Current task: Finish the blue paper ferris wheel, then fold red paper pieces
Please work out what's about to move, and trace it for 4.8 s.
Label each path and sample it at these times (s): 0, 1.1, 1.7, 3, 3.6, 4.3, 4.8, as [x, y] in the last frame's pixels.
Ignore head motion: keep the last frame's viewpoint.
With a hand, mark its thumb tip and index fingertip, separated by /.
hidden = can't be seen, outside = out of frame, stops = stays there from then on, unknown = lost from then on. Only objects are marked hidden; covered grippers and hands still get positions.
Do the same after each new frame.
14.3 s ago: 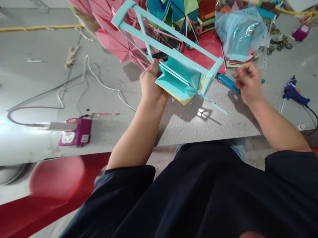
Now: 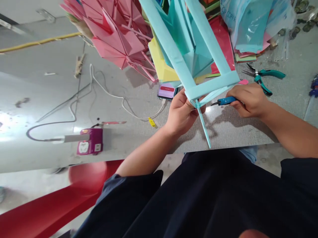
light blue paper ferris wheel: [188, 45] [194, 46] [195, 47] [190, 48] [188, 50] [196, 51] [192, 49]
blue utility knife: [226, 101] [229, 105] [229, 105] [225, 106] [234, 106] [227, 109] [223, 110]
left hand: [204, 91]/[195, 98] [204, 101]/[201, 103] [209, 104]/[204, 107] [212, 108]/[205, 110] [209, 106]/[202, 110] [212, 107]/[206, 112] [210, 109]/[200, 111]
right hand: [230, 104]/[224, 102] [232, 108]/[230, 102] [234, 109]/[231, 103] [234, 110]/[230, 103] [231, 112]/[226, 106] [227, 115]/[225, 108] [229, 115]/[225, 108]

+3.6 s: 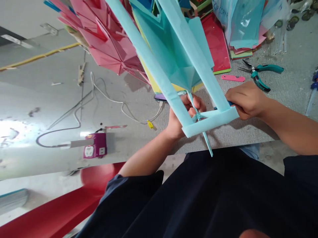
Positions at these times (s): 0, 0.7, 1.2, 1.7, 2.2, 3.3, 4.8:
light blue paper ferris wheel: [174, 52] [182, 52] [177, 50] [178, 49] [179, 54] [176, 53] [154, 51]
blue utility knife: [230, 104] [222, 108] [218, 109] [219, 109] [218, 113] [222, 109] [227, 116]
left hand: [199, 107]/[196, 110] [202, 108]/[200, 112] [200, 110]/[194, 112] [201, 110]/[198, 113] [202, 117]/[197, 116] [201, 109]/[197, 115] [193, 101]/[191, 104]
right hand: [226, 111]/[221, 105] [222, 115]/[221, 107] [224, 115]/[221, 107] [222, 114]/[220, 107] [220, 116]/[222, 109] [226, 113]/[224, 106] [204, 132]/[213, 129]

